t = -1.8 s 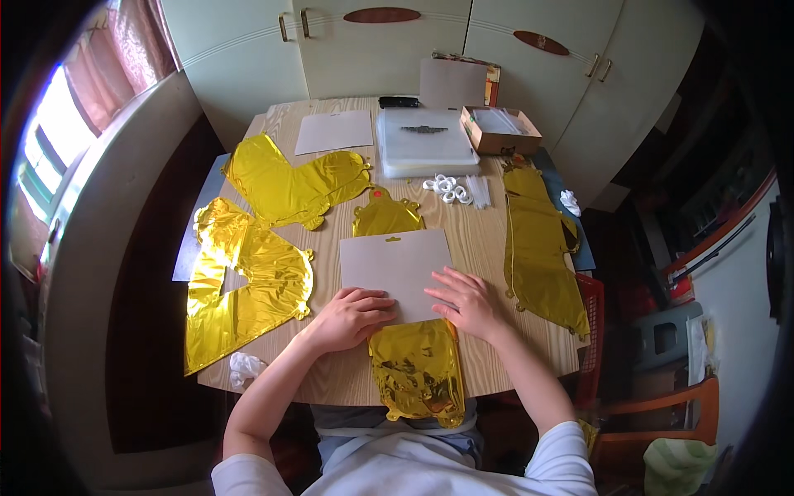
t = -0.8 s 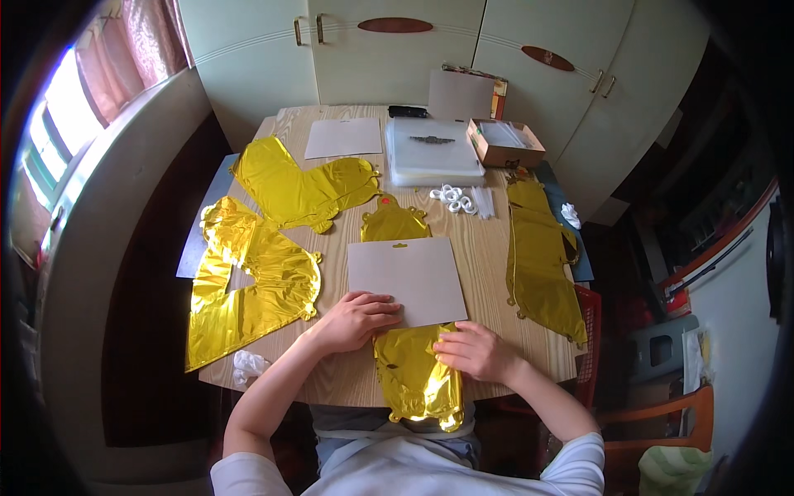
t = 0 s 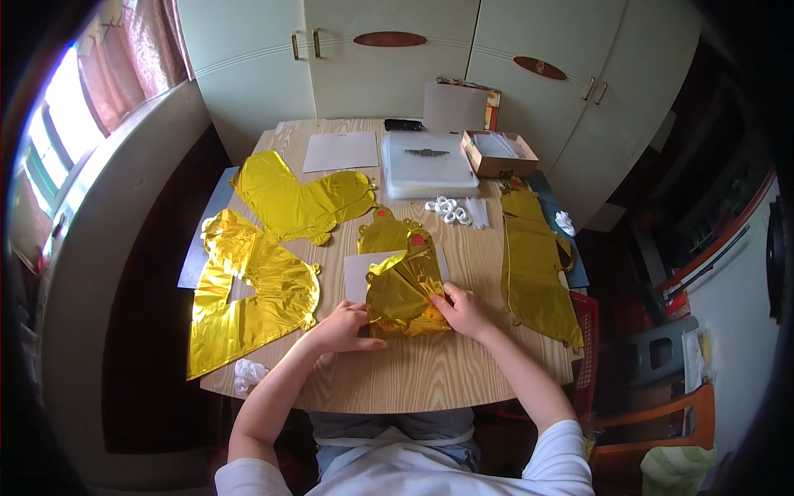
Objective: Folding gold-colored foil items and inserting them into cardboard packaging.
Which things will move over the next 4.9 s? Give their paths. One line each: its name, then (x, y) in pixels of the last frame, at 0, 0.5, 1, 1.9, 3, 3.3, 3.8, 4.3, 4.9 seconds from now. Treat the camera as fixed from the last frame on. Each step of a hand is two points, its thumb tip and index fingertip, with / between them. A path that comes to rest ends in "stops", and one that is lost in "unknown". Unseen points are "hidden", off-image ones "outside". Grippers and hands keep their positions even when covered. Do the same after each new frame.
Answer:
gold foil letter balloon: (404, 288) (401, 332) (399, 338) (399, 346) stops
printed cardboard packaging card: (357, 275) (355, 324) (352, 334) (350, 354) stops
left hand: (382, 341)/(374, 329) (374, 388)/(370, 379) (375, 389)/(375, 379) (423, 436)/(423, 401) unknown
right hand: (432, 295)/(439, 295) (430, 371)/(441, 349) (433, 374)/(449, 365) (432, 383)/(447, 377) (433, 388)/(445, 377) (433, 387)/(444, 375) (422, 412)/(420, 386) (425, 414)/(421, 386) (437, 363)/(446, 333)

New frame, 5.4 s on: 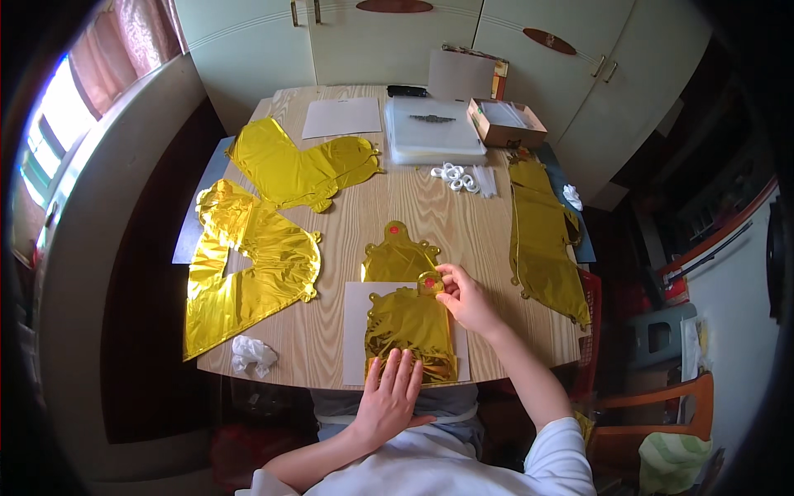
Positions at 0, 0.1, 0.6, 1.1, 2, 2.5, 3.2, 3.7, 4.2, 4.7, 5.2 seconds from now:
gold foil letter balloon: (407, 316) (407, 317) (400, 314) (404, 313) (408, 324) (405, 311) (397, 282) stops
printed cardboard packaging card: (355, 327) (355, 327) (355, 327) (355, 327) (413, 275) (478, 252) (407, 361) stops
right hand: (437, 296)/(436, 271) (438, 293)/(437, 270) (416, 362)/(417, 319) (422, 294)/(428, 245) (460, 242)/(459, 238) (547, 268)/(545, 263) (435, 387)/(424, 353) (420, 372)/(410, 334) (419, 373)/(410, 334) (428, 317)/(418, 297) (423, 298)/(415, 279)

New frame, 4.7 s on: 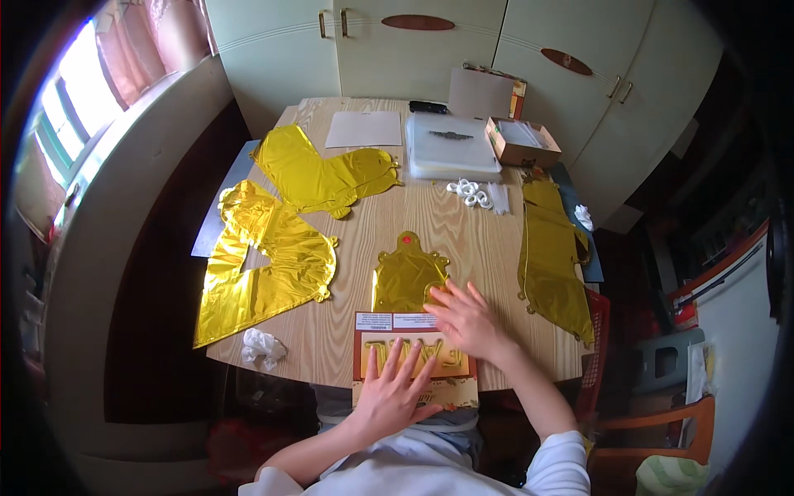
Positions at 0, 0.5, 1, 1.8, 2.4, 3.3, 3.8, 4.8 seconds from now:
right hand: (435, 326)/(426, 306) (432, 308)/(425, 290) (433, 307)/(426, 288) (439, 319)/(432, 285) (443, 312)/(435, 278) (443, 308)/(434, 277) (435, 283)/(446, 244) (436, 304)/(442, 295)

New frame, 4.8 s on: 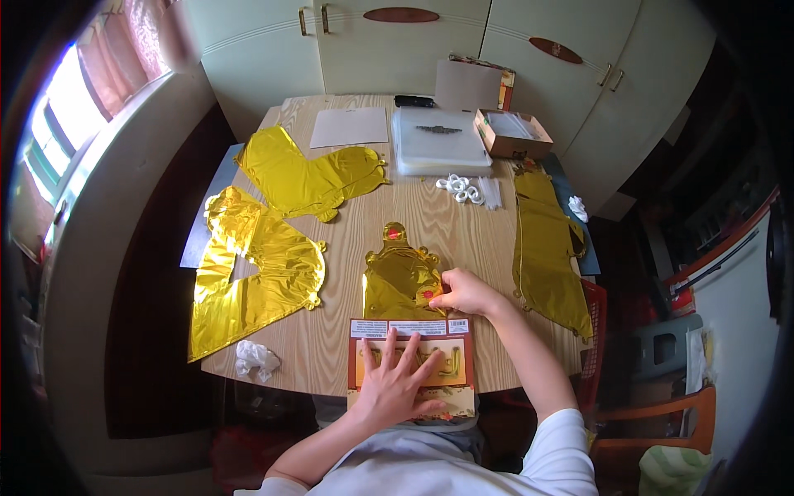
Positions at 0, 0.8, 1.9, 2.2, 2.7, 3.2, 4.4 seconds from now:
gold foil letter balloon: (401, 288) (401, 287) (403, 285) (403, 285) (403, 283) (399, 307) (400, 356)
printed cardboard packaging card: (411, 367) (407, 363) (407, 362) (408, 362) (407, 361) (406, 361) (431, 380)
right hand: (430, 304)/(435, 295) (422, 294)/(424, 287) (429, 300)/(427, 292) (430, 301)/(425, 291) (432, 309)/(431, 291) (432, 324)/(431, 311) (435, 352)/(428, 346)

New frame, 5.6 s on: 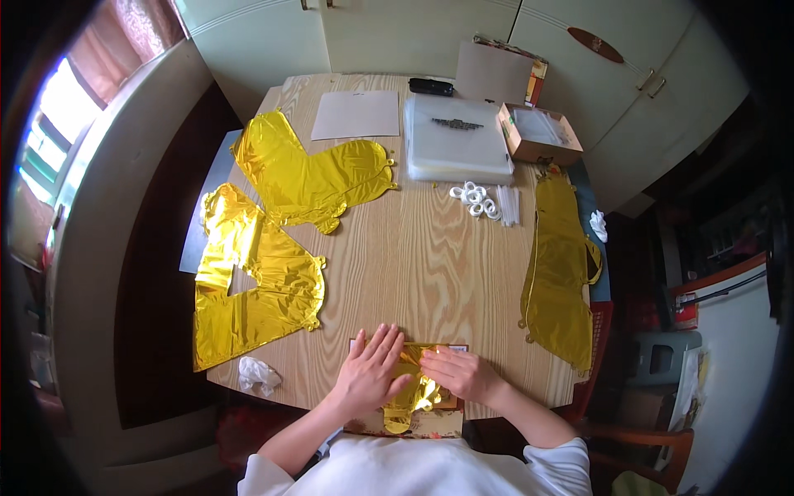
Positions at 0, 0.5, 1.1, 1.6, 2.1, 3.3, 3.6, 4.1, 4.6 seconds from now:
left hand: (407, 376)/(398, 334) (421, 391)/(400, 344) (418, 389)/(400, 343) (387, 388)/(369, 346) (406, 373)/(422, 342) (407, 367)/(424, 341) (406, 366)/(423, 341) unknown
right hand: (435, 376)/(427, 369) (436, 374)/(428, 367) (420, 379)/(424, 347) (419, 393)/(435, 347) (420, 397)/(437, 347) (415, 388)/(418, 385) (413, 388)/(413, 385) (410, 390)/(412, 389) (424, 413)/(420, 400)

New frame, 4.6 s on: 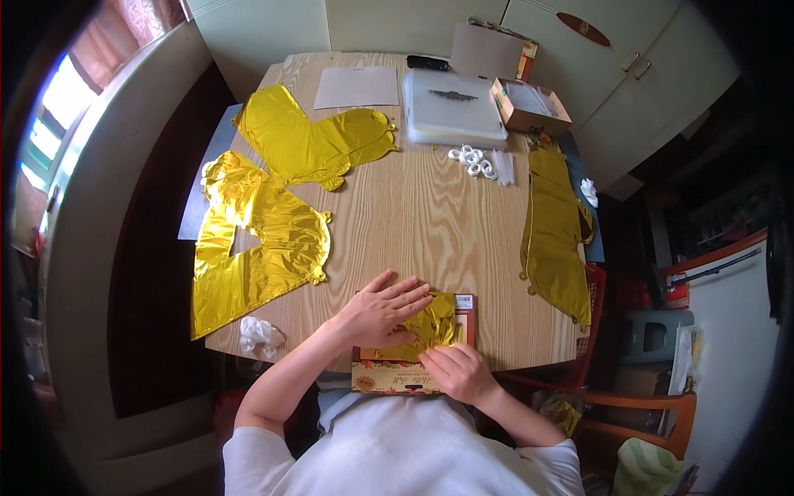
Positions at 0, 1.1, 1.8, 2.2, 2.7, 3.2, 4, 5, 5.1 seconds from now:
gold foil letter balloon: (421, 330) (411, 324) (422, 327) (426, 327) (426, 334) (415, 330) (400, 306) (424, 296) (424, 296)
printed cardboard packaging card: (403, 371) (403, 371) (403, 371) (410, 369) (502, 389) (564, 292) (451, 292) (430, 247) (430, 247)
left hand: (413, 337)/(429, 295) (401, 347)/(393, 287) (420, 339)/(425, 289) (423, 345)/(435, 298) (425, 342)/(436, 303) (423, 377)/(436, 334) (373, 296)/(394, 297) (408, 316)/(403, 268) (418, 323)/(416, 268)
right hand: (432, 369)/(427, 355) (423, 353)/(443, 299) (423, 353)/(446, 296) (430, 394)/(426, 373) (527, 404)/(524, 401) (592, 331)/(596, 317) (465, 328)/(467, 304) (432, 310)/(444, 264) (431, 311)/(443, 264)

